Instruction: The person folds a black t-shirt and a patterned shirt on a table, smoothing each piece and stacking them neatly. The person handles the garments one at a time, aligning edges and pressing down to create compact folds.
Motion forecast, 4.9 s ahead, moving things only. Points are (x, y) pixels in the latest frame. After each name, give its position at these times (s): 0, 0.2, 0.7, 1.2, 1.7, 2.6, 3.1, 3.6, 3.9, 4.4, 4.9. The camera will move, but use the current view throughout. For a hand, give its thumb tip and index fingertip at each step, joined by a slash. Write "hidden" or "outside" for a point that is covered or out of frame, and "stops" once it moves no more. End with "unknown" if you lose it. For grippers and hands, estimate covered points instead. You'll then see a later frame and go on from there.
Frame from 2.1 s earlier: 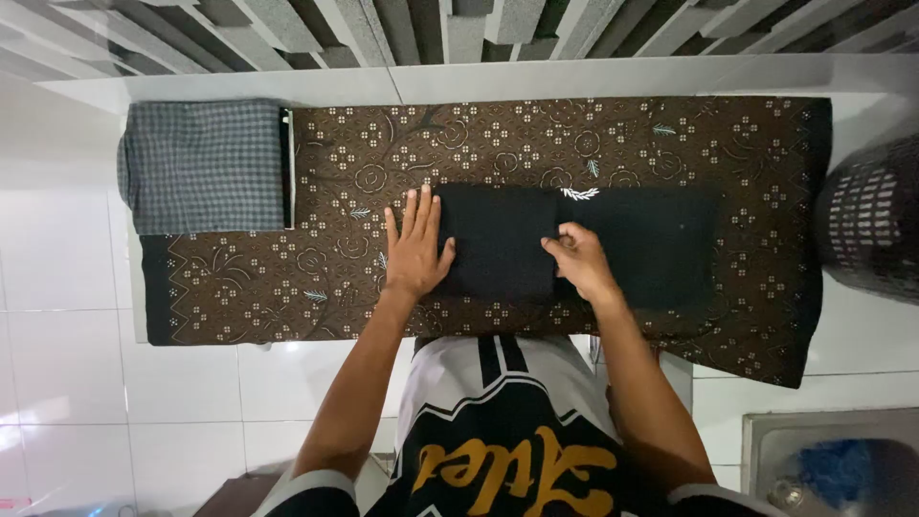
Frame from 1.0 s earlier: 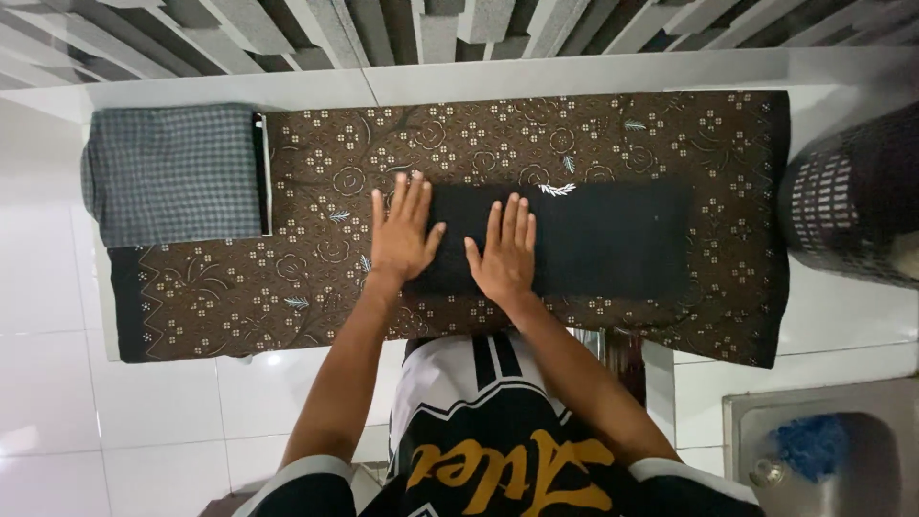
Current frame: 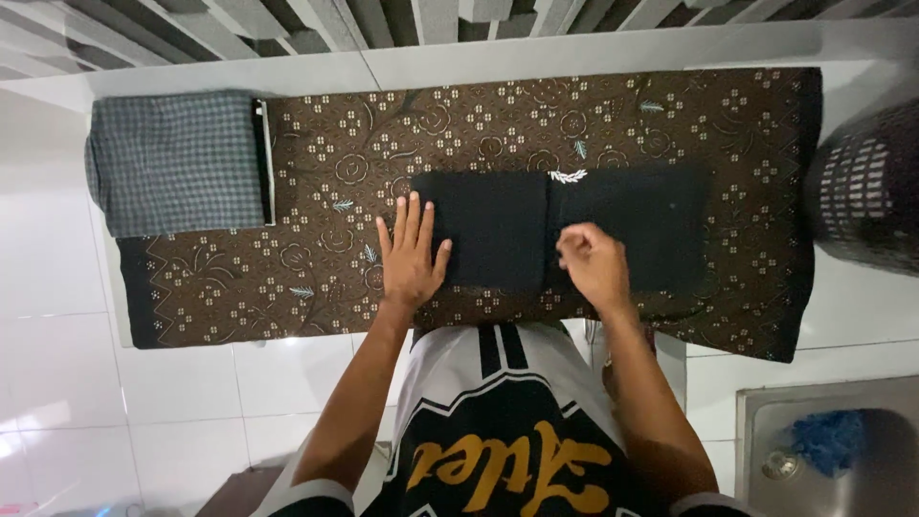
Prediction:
left hand: (449, 242)/(431, 203) (448, 241)/(428, 203) (449, 240)/(431, 205) (471, 248)/(460, 212) (441, 219)/(418, 188) (420, 209)/(430, 187) (438, 216)/(428, 209) (430, 195)/(410, 190) (422, 194)/(413, 171) (431, 197)/(410, 154) (421, 199)/(403, 170)
right hand: (562, 244)/(560, 242) (532, 285)/(549, 265) (540, 285)/(547, 281) (485, 264)/(482, 239) (477, 242)/(490, 205) (474, 244)/(486, 206) (472, 243)/(481, 204) (471, 245)/(482, 205) (472, 244)/(483, 205) (467, 232)/(478, 195) (413, 187)/(418, 170)

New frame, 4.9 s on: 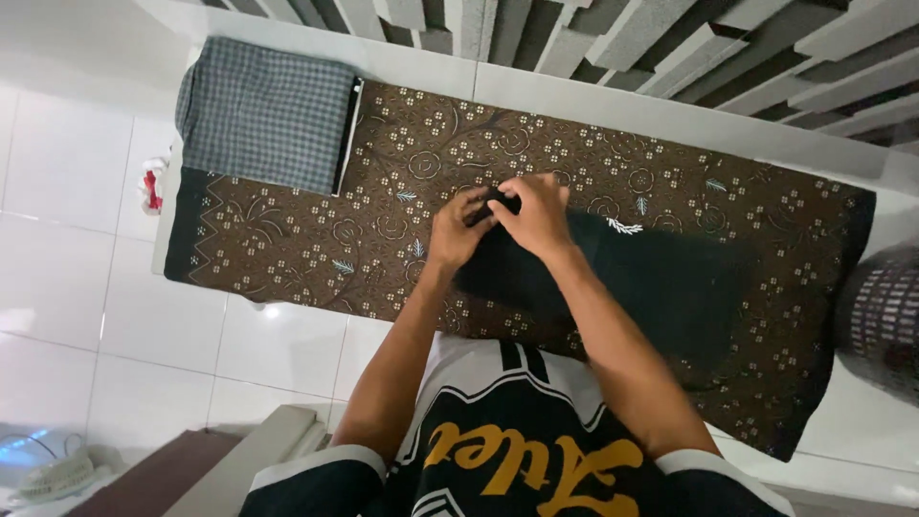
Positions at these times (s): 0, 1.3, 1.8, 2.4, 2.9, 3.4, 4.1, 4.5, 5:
black t-shirt with white logo: (603, 280) (593, 279) (594, 276) (678, 307) (663, 308) (653, 304) (656, 308) (657, 311) (650, 308)
left hand: (497, 219)/(486, 188) (479, 180)/(467, 175) (475, 251)/(468, 246) (642, 306)/(616, 242) (653, 326)/(652, 281) (635, 313)/(627, 267) (628, 313)/(625, 272) (634, 310)/(620, 251) (603, 243)/(593, 241)
right hand: (491, 206)/(501, 191) (522, 251)/(537, 219) (523, 253)/(542, 221) (652, 303)/(636, 269) (680, 308)/(696, 284) (689, 314)/(704, 297) (641, 302)/(663, 271) (663, 309)/(688, 279) (661, 308)/(683, 280)

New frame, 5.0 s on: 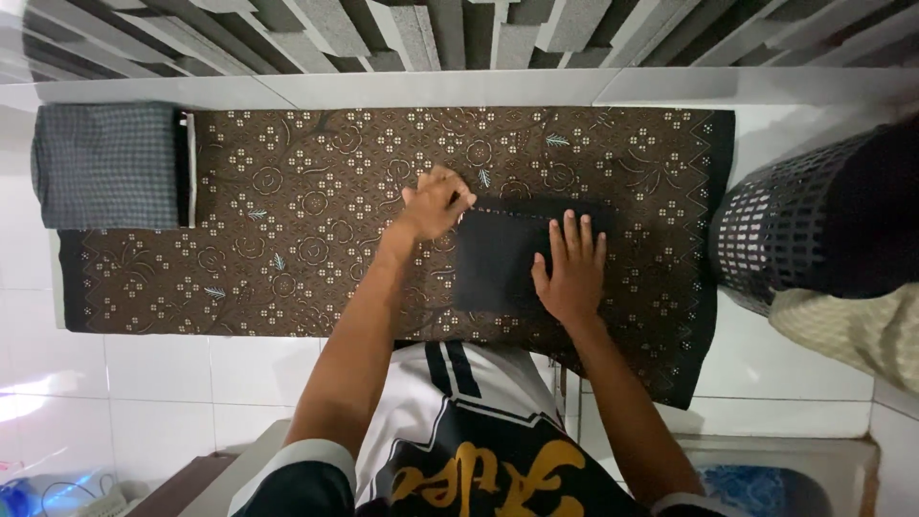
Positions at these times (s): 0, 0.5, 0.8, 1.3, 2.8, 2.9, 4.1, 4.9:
black t-shirt with white logo: (530, 257) (528, 256) (528, 256) (521, 253) (534, 253) (536, 253) (418, 225) (422, 219)
left hand: (472, 200)/(466, 200) (476, 242)/(460, 225) (469, 313)/(464, 285) (449, 310)/(447, 299) (480, 259)/(462, 256) (484, 256)/(467, 252) (356, 257)/(362, 230) (388, 241)/(376, 198)
right hand: (540, 255)/(553, 221) (539, 257)/(554, 223) (540, 254)/(553, 221) (534, 256)/(549, 220) (661, 265)/(653, 262) (666, 265)/(656, 259) (465, 229)/(492, 191) (491, 181)/(522, 165)

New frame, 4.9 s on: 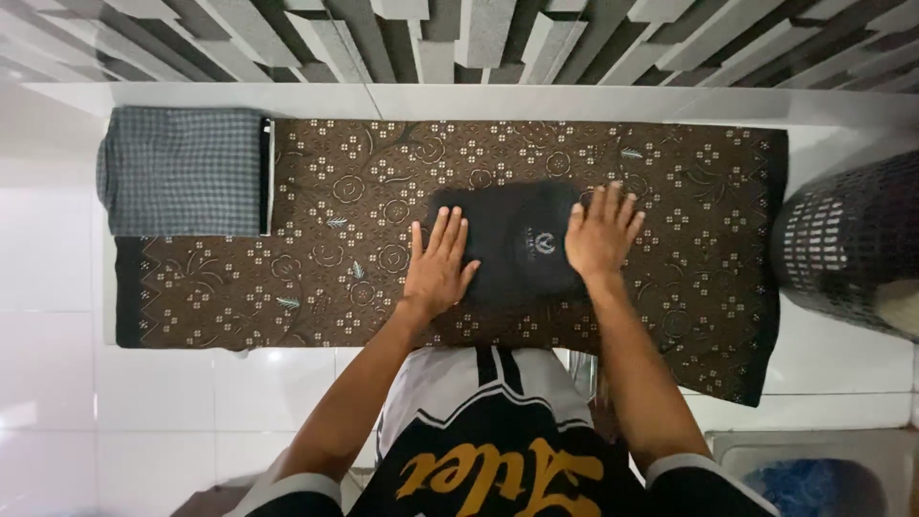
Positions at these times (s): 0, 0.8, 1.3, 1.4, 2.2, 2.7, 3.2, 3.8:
left hand: (478, 265)/(465, 222) (479, 256)/(461, 215) (475, 249)/(457, 212) (481, 252)/(463, 213) (481, 247)/(456, 204) (483, 252)/(447, 204) (447, 261)/(430, 238) (442, 220)/(459, 235)
right hand: (575, 207)/(600, 191) (489, 226)/(492, 199) (580, 229)/(601, 209) (512, 240)/(516, 217) (527, 210)/(538, 182) (495, 242)/(506, 205) (546, 229)/(561, 199) (452, 257)/(475, 227)

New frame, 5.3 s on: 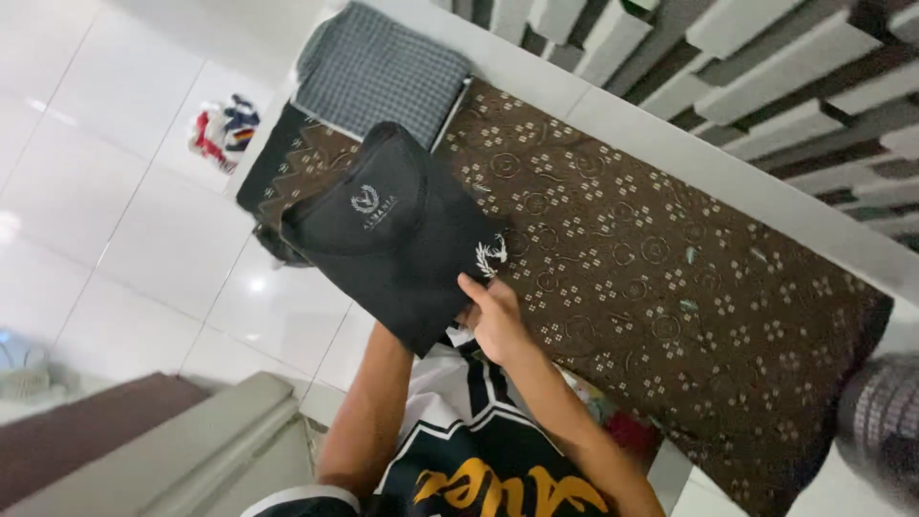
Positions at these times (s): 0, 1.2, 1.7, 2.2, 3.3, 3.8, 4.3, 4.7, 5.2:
black t-shirt with white logo: (398, 236) (336, 122) (313, 103) (322, 111) (311, 89) (316, 92) (320, 99) (315, 97) (311, 89)
left hand: (402, 253)/(429, 251) (283, 98)/(290, 96) (264, 83)/(267, 80) (262, 78)/(260, 90) (336, 160)/(352, 121) (332, 168)/(333, 158) (338, 178)/(328, 173) (381, 132)/(397, 103) (373, 107)/(385, 76)
right hand: (466, 283)/(464, 280) (394, 143)/(408, 157) (373, 134)/(393, 125) (375, 138)/(403, 137) (340, 177)/(341, 172) (340, 173)/(331, 174) (354, 182)/(349, 186) (351, 184)/(347, 193) (342, 148)/(334, 130)

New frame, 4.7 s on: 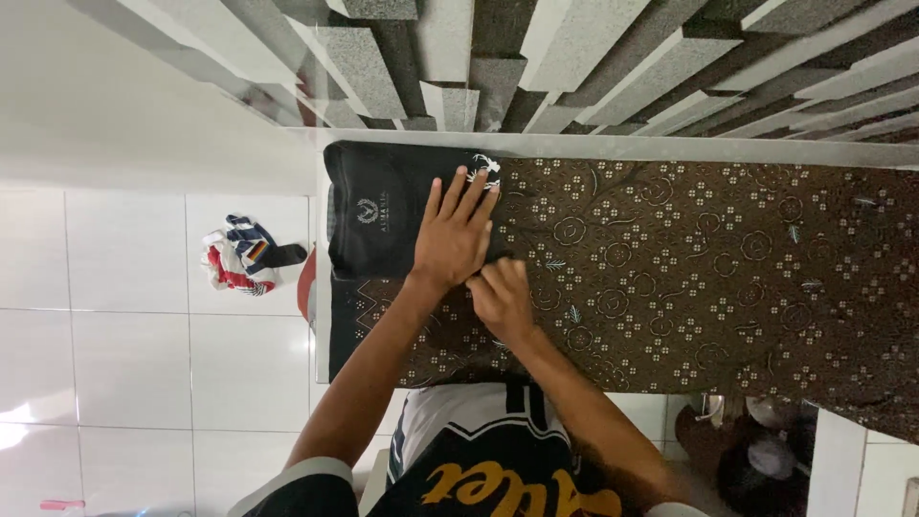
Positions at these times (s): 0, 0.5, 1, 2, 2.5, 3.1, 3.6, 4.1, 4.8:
left hand: (490, 220)/(498, 188) (466, 197)/(471, 164) (414, 198)/(391, 165) (490, 236)/(485, 194) (490, 233)/(487, 192) stops
right hand: (471, 277)/(473, 288) (468, 252)/(460, 241) (434, 235)/(445, 183) (483, 161)/(490, 166) (486, 174)/(479, 161) (488, 175)/(481, 168) (487, 188)/(492, 178) (490, 172)/(494, 167) (492, 153)/(506, 158)

